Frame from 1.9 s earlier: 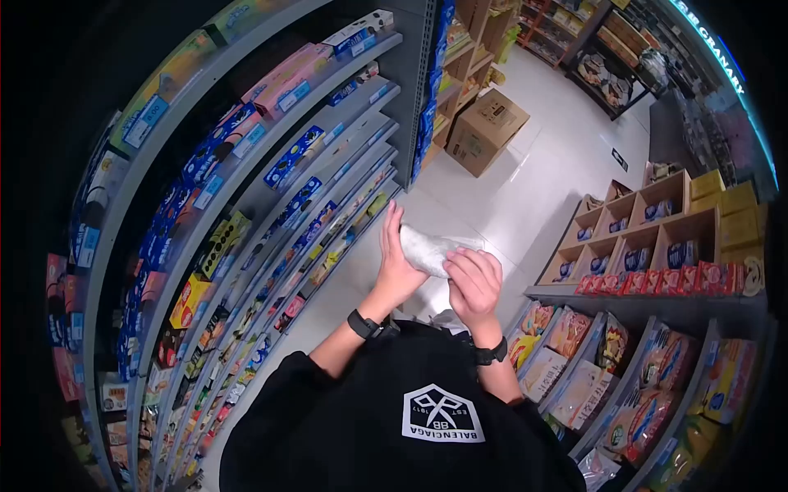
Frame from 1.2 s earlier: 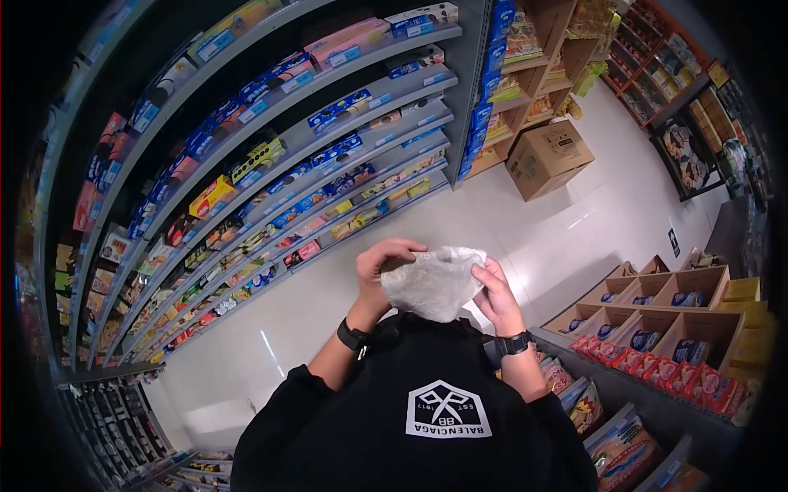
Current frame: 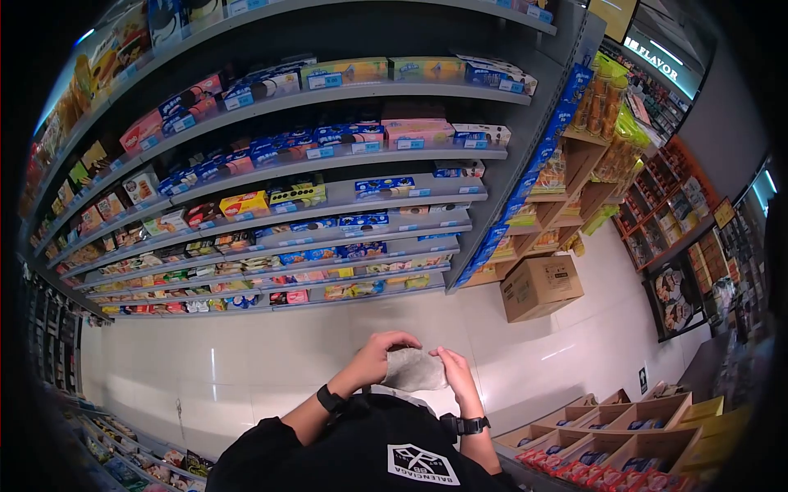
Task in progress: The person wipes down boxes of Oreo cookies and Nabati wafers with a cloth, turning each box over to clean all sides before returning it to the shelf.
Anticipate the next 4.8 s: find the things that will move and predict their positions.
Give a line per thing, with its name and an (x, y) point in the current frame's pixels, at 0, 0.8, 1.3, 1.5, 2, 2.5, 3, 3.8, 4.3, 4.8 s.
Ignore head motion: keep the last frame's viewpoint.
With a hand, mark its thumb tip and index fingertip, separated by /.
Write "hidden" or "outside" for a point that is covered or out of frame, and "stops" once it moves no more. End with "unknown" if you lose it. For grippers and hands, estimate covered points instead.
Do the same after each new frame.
light gray cloth: (415, 369) (378, 316) (356, 275) (353, 263) (387, 228) (456, 199) (508, 209) (515, 226) (522, 196) (488, 243)
white and blue Oreo Thins box: (458, 170) (458, 170) (458, 170) (458, 170) hidden hidden hidden hidden (474, 186) (493, 217)
left hand: (413, 357)/(418, 346) (363, 313)/(370, 304) (345, 284)/(355, 268) (351, 267)/(360, 261) (384, 224)/(391, 214) (441, 195)/(444, 173) (464, 170)/(456, 168) (452, 182)/(442, 175) (467, 200)/(453, 185) (481, 238)/(470, 223)
right hand: (442, 348)/(435, 349) (410, 328)/(413, 314) (365, 274)/(368, 265) (360, 262)/(361, 254) (390, 232)/(395, 223) (463, 197)/(464, 197) (513, 209)/(513, 206) (519, 225)/(519, 223) (520, 203)/(526, 192) (491, 256)/(482, 241)

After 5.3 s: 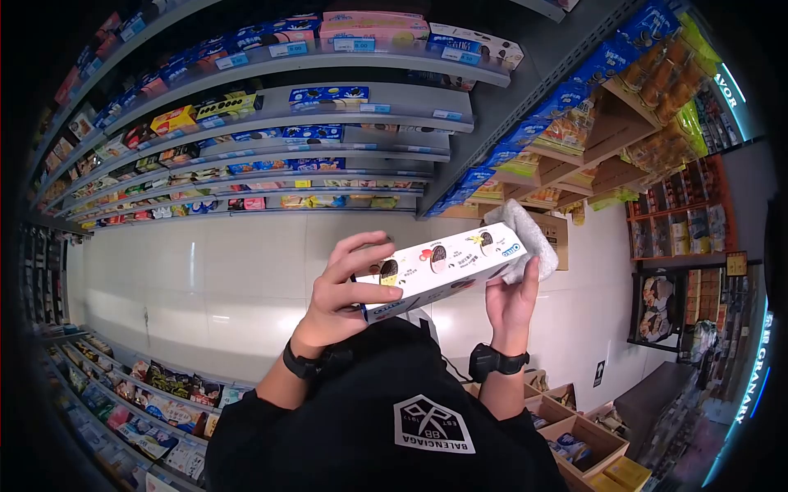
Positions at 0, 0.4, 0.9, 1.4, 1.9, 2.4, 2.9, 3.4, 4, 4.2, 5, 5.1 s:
light gray cloth: (527, 236) (553, 254) (495, 188) (418, 168) (501, 128) (534, 144) (481, 156) (546, 179) (535, 171) (543, 185) (507, 153) (521, 179)
white and blue Oreo Thins box: (441, 269) (453, 265) (395, 219) (314, 94) (408, 124) (405, 98) (400, 94) (438, 147) (447, 131) (442, 128) (419, 110) (418, 139)
left hand: (392, 308)/(401, 292) (400, 317)/(389, 210) (366, 245)/(402, 234) (375, 143)/(373, 119) (386, 179)/(395, 143) (372, 154)/(352, 97) (381, 169)/(362, 111) (392, 187)/(373, 129) (403, 182)/(391, 118) (394, 190)/(385, 130) (395, 164)/(374, 120) (372, 130)/(363, 114)
right hand: (530, 257)/(518, 233) (528, 261)/(545, 234) (480, 196)/(496, 166) (406, 187)/(406, 154) (470, 133)/(465, 121) (533, 138)/(522, 129) (477, 156)/(488, 123) (541, 195)/(529, 179) (531, 195)/(512, 177) (521, 204)/(528, 175) (494, 160)/(502, 140) (533, 191)/(514, 174)

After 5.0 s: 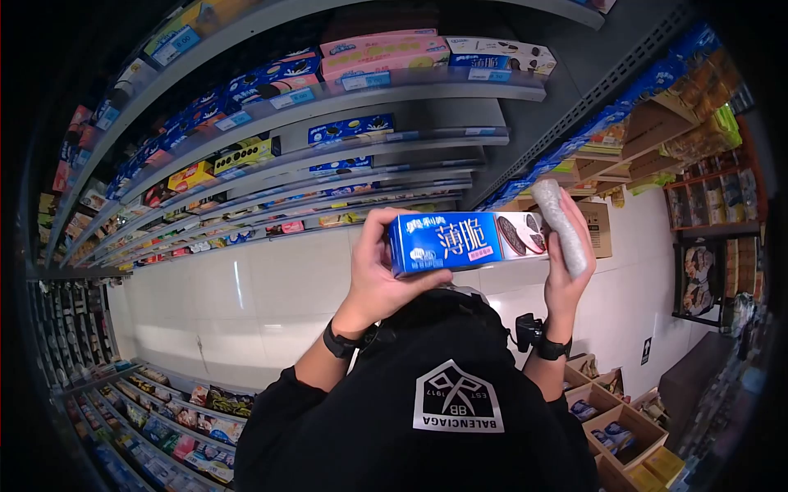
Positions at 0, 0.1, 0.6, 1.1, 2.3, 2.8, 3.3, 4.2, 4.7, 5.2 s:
light gray cloth: (560, 226) (570, 229) (571, 224) (571, 227) (586, 234) (571, 240) (561, 236) (513, 233) (505, 231) (493, 234)
white and blue Oreo Thins box: (474, 240) (471, 242) (493, 250) (494, 256) (501, 250) (489, 233) (500, 226) (467, 268) (478, 254) (480, 280)
left hand: (448, 268)/(417, 215) (417, 227)/(400, 192) (443, 259)/(429, 206) (453, 276)/(423, 199) (421, 197)/(447, 215) (436, 208)/(465, 245) (472, 284)/(464, 194) (495, 310)/(485, 217) (519, 285)/(469, 214) (531, 287)/(466, 244)
right hand: (547, 237)/(555, 208) (583, 245)/(563, 221) (595, 245)/(570, 233) (598, 247)/(567, 231) (620, 257)/(591, 218) (535, 288)/(577, 212) (566, 214)/(553, 202) (500, 220)/(483, 221) (491, 235)/(476, 228) (475, 240)/(463, 238)

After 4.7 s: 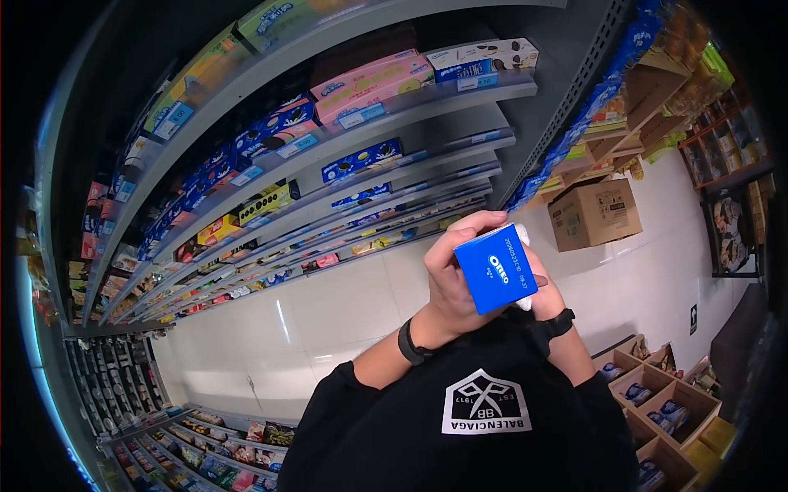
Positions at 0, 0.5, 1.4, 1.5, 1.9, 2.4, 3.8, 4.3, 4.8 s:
light gray cloth: (522, 236) (511, 242) (480, 255) (471, 259) (555, 207) (556, 216) (492, 149) (504, 164) (559, 203)
white and blue Oreo Thins box: (495, 267) (497, 292) (487, 212) (489, 207) (478, 240) (482, 230) (460, 131) stops
left hand: (538, 291)/(472, 236) (549, 292)/(472, 267) (483, 251)/(444, 224) (472, 245)/(436, 222) (472, 278)/(430, 230) (460, 264)/(439, 228) (437, 144)/(428, 128) (438, 150)/(425, 131) (362, 176)/(348, 160)
right hand: (509, 243)/(494, 238) (495, 251)/(483, 251) (479, 293)/(468, 259) (474, 301)/(458, 272) (560, 211)/(547, 195) (541, 225)/(550, 202) (493, 135)/(498, 112) (503, 152)/(501, 126) (571, 199)/(580, 172)

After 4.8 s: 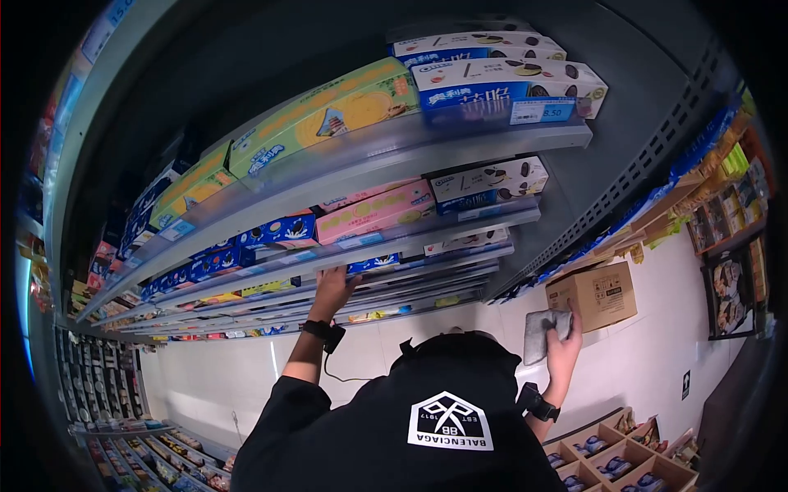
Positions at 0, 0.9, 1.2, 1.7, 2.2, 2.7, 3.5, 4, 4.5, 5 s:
light gray cloth: (542, 333) (439, 345) (451, 325) (465, 348) (444, 414) (497, 432) outside (510, 424) (506, 456) (408, 487)
blue and yellow Oreo box: (367, 263) (401, 322) (388, 335) (395, 376) (411, 426) (446, 474) (455, 466) (471, 475) (452, 481) (413, 480)
left hand: (360, 280)/(348, 260) (387, 345)/(376, 315) (372, 366)/(344, 322) (399, 397)/(361, 367) (421, 438)/(386, 424) outside/(406, 483) (446, 485)/(426, 473) outside/(444, 491) outside/(405, 470) (412, 489)/(384, 482)
right hand: (553, 331)/(569, 302) (449, 351)/(438, 331) (461, 321)/(462, 302) (466, 356)/(464, 339) (452, 429)/(427, 418) (496, 449)/(498, 421) outside (519, 441)/(524, 409) (498, 483)/(514, 434) outside

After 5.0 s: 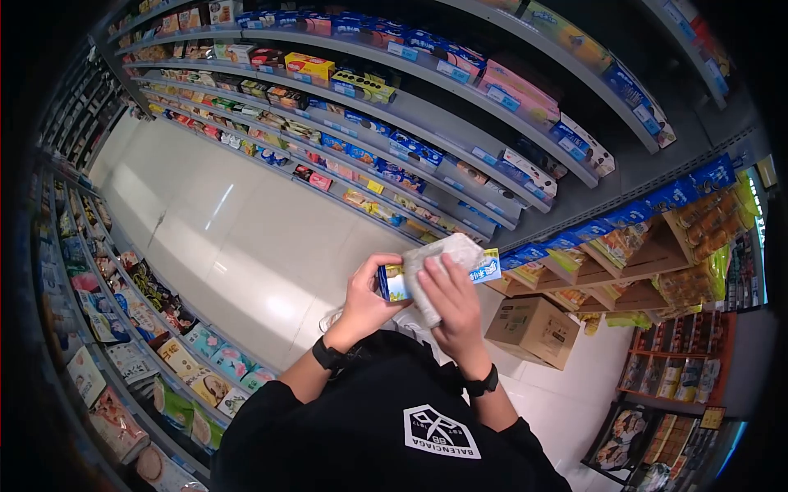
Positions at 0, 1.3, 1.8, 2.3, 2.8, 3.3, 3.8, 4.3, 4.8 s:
light gray cloth: (437, 273) (448, 200) (423, 202) (439, 235) (457, 251) (463, 251) (498, 276) (475, 253) (447, 251)
blue and yellow Oreo box: (440, 273) (372, 192) (360, 203) (372, 229) (361, 242) (389, 272) (401, 259) (396, 233) (410, 216)
left hand: (417, 295)/(402, 262) (346, 216)/(347, 175) (348, 213)/(355, 179) (351, 238)/(362, 201) (321, 246)/(331, 201) unknown
right hand: (431, 302)/(422, 273) (439, 203)/(458, 190) (403, 216)/(416, 196) (415, 256)/(426, 232) (442, 259)/(464, 246) (471, 267)/(473, 257) (471, 304)/(491, 286) (467, 270)/(463, 253) (454, 243)/(437, 232)

